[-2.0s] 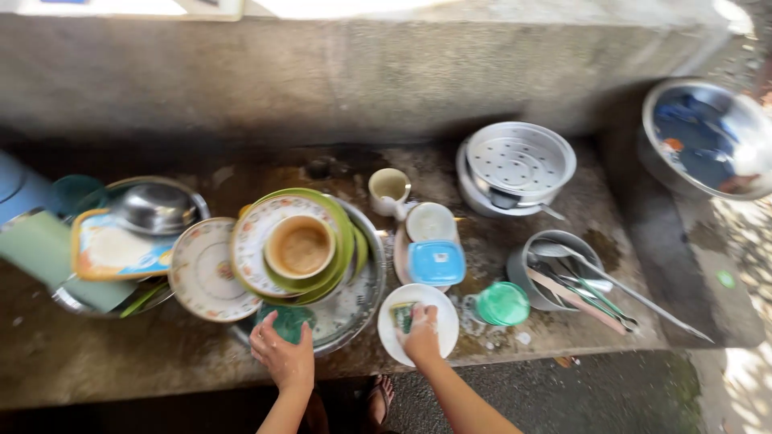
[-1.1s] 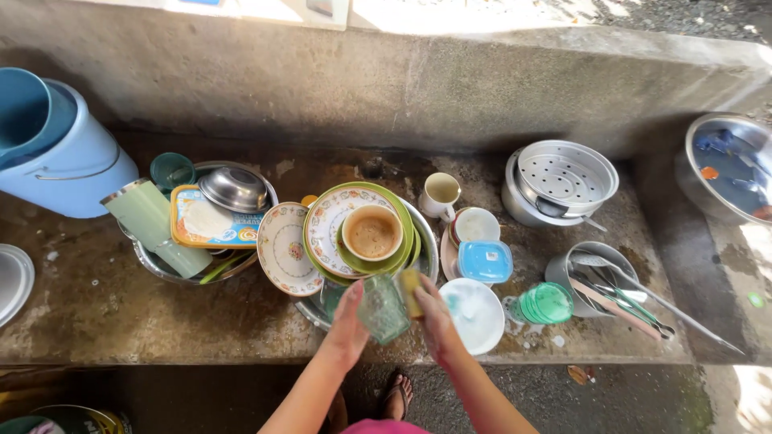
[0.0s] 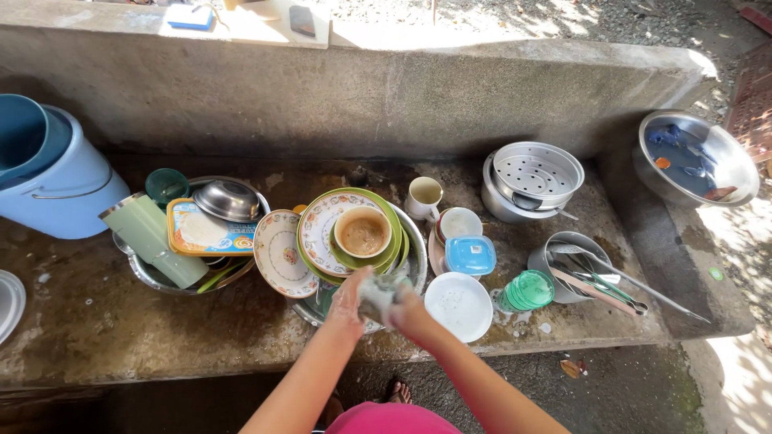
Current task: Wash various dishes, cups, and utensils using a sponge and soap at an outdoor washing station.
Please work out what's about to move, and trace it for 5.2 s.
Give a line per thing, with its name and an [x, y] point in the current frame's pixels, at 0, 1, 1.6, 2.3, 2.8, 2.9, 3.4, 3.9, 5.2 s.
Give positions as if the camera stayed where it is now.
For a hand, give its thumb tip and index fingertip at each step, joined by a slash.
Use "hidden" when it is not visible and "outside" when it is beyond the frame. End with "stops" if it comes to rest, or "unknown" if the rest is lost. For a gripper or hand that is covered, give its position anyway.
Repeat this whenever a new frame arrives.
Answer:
yellow-green sponge: [396, 293] [388, 288] [428, 274] [512, 320] [533, 310] [516, 313] [454, 307] [441, 297] [388, 274]
translucent green plastic cup: [376, 298] [349, 278] [403, 290] [479, 307] [537, 286] stops
translucent green plastic cup: [321, 303] [321, 303] [321, 303] [321, 303] [321, 303] [321, 303] [340, 307] [364, 302] [364, 298]
left hand: [368, 267]/[372, 270] [354, 259]/[341, 265] [431, 304]/[408, 269] [472, 286]/[474, 295] [449, 290]/[451, 294] [422, 294]/[421, 293] [361, 314]/[322, 292] [375, 297]/[339, 271] [350, 282]/[362, 278]
right hand: [377, 298]/[372, 287] [398, 283]/[396, 279] [409, 270]/[407, 267] [502, 310]/[512, 319] [546, 298]/[538, 311] [535, 301]/[525, 316] [443, 315]/[465, 303] [431, 308]/[453, 287] [396, 262]/[394, 261]

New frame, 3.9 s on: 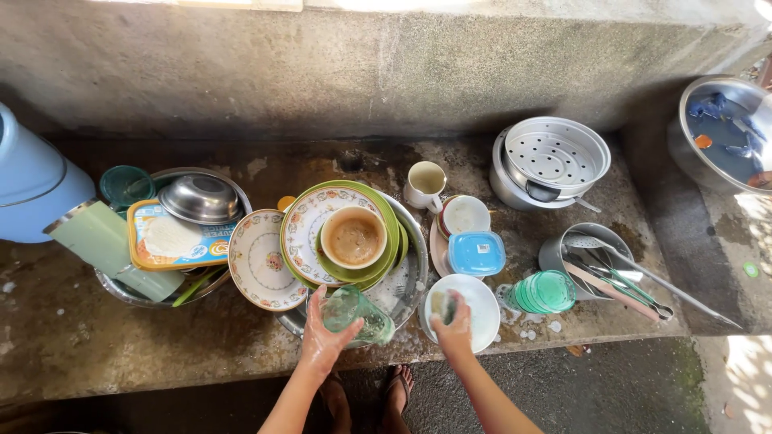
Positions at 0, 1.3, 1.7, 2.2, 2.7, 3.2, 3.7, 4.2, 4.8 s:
yellow-green sponge: [443, 306] [382, 293] [364, 317] [380, 318] [382, 311] [374, 312] [407, 284] [403, 312] [416, 311]
translucent green plastic cup: [357, 316] [355, 321] [352, 304] [366, 305] [344, 286] [366, 302] [385, 312] [383, 316] [391, 315]
left hand: [367, 323]/[326, 288] [336, 316]/[351, 304] [337, 286]/[346, 286] [362, 304]/[354, 300] [329, 276]/[333, 283] [355, 286]/[388, 297] [406, 343]/[377, 291] [397, 349]/[376, 294] [383, 285]/[387, 286]
right hand: [431, 319]/[456, 294] [390, 280]/[388, 276] [349, 342]/[342, 323] [357, 309]/[351, 306] [400, 305]/[389, 302] [378, 316]/[366, 306] [407, 282]/[407, 270] [393, 322]/[394, 308] [421, 321]/[414, 294]

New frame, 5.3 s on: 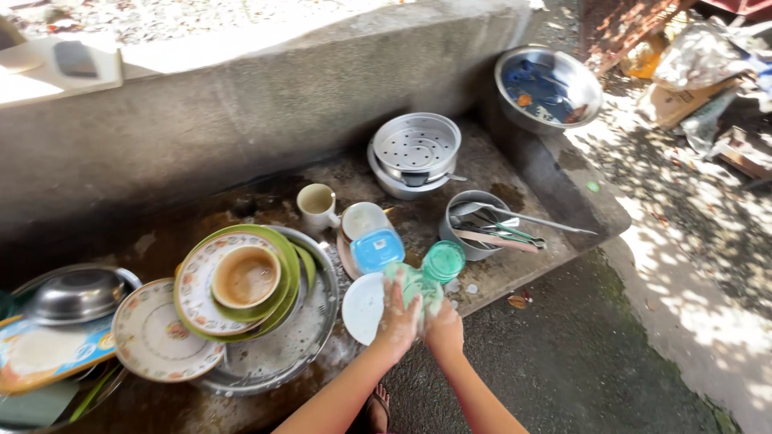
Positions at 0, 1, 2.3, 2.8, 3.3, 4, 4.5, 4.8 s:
yellow-green sponge: [333, 316] [362, 309] [254, 302] [264, 340] [265, 325] [265, 303] [268, 289] [252, 294]
translucent green plastic cup: [413, 289] [445, 259] stops
beige ceramic bowl: [246, 277] [246, 277] [261, 304] [273, 321] [289, 331] [290, 335] [273, 320] [271, 328]
left hand: [413, 291]/[395, 269] [275, 314]/[274, 310] [218, 300]/[231, 297] [230, 305]/[240, 299] [244, 308]/[263, 309] [246, 315]/[254, 305] [242, 315]/[244, 300] [237, 319]/[242, 304]
right hand: [424, 312]/[431, 300] [362, 321]/[369, 297] [258, 310]/[268, 273] [267, 341]/[257, 333] [273, 327]/[265, 313] [271, 311]/[270, 295] [261, 302]/[274, 291] [252, 304]/[267, 290]

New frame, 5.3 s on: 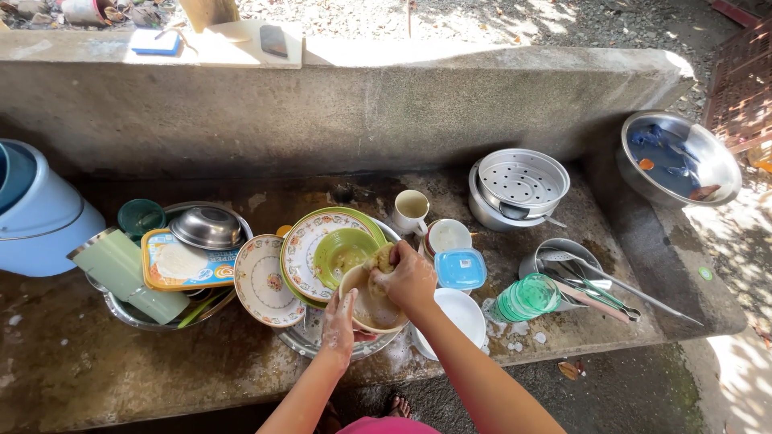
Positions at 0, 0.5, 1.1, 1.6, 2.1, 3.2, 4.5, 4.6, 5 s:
yellow-green sponge: [381, 264] [375, 269] [373, 287] [383, 272] [377, 272] [373, 280] hidden hidden hidden
beige ceramic bowl: [373, 299] [378, 302] [389, 330] [385, 302] [389, 309] [382, 310] [376, 305] [376, 304] [385, 304]
left hand: [352, 291]/[351, 283] [359, 291]/[350, 276] [370, 299]/[369, 298] [364, 302]/[357, 281] [372, 308]/[371, 294] [370, 319]/[359, 292] [350, 279]/[353, 278] [344, 281]/[350, 282] [346, 286]/[364, 294]
right hand: [367, 275]/[390, 265] [365, 280]/[390, 263] [379, 294]/[376, 274] [379, 273]/[393, 267] [373, 278]/[388, 267] [371, 284]/[384, 284] [357, 298]/[357, 298] [354, 318]/[353, 309] [392, 283]/[386, 281]

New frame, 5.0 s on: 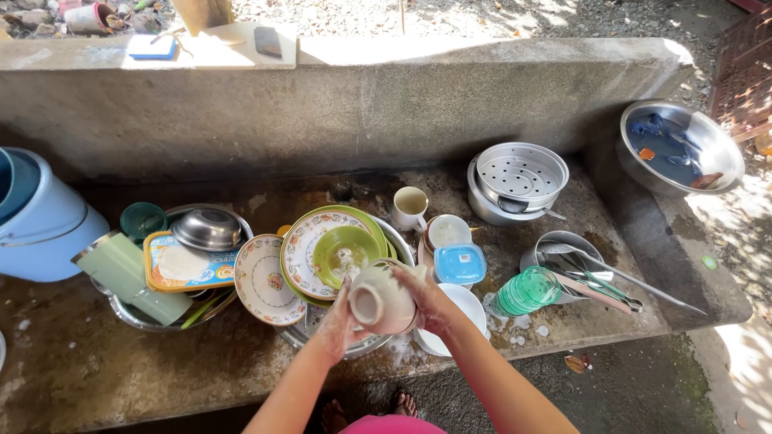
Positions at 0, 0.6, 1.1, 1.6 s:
yellow-green sponge: hidden [440, 313] [416, 303] [404, 296]
left hand: [345, 281]/[364, 289] [378, 297]/[373, 280] [377, 312]/[379, 299] [387, 324]/[389, 302]
right hand: [390, 277]/[385, 275] [438, 315]/[444, 305] [411, 308]/[415, 282] [400, 294]/[391, 287]

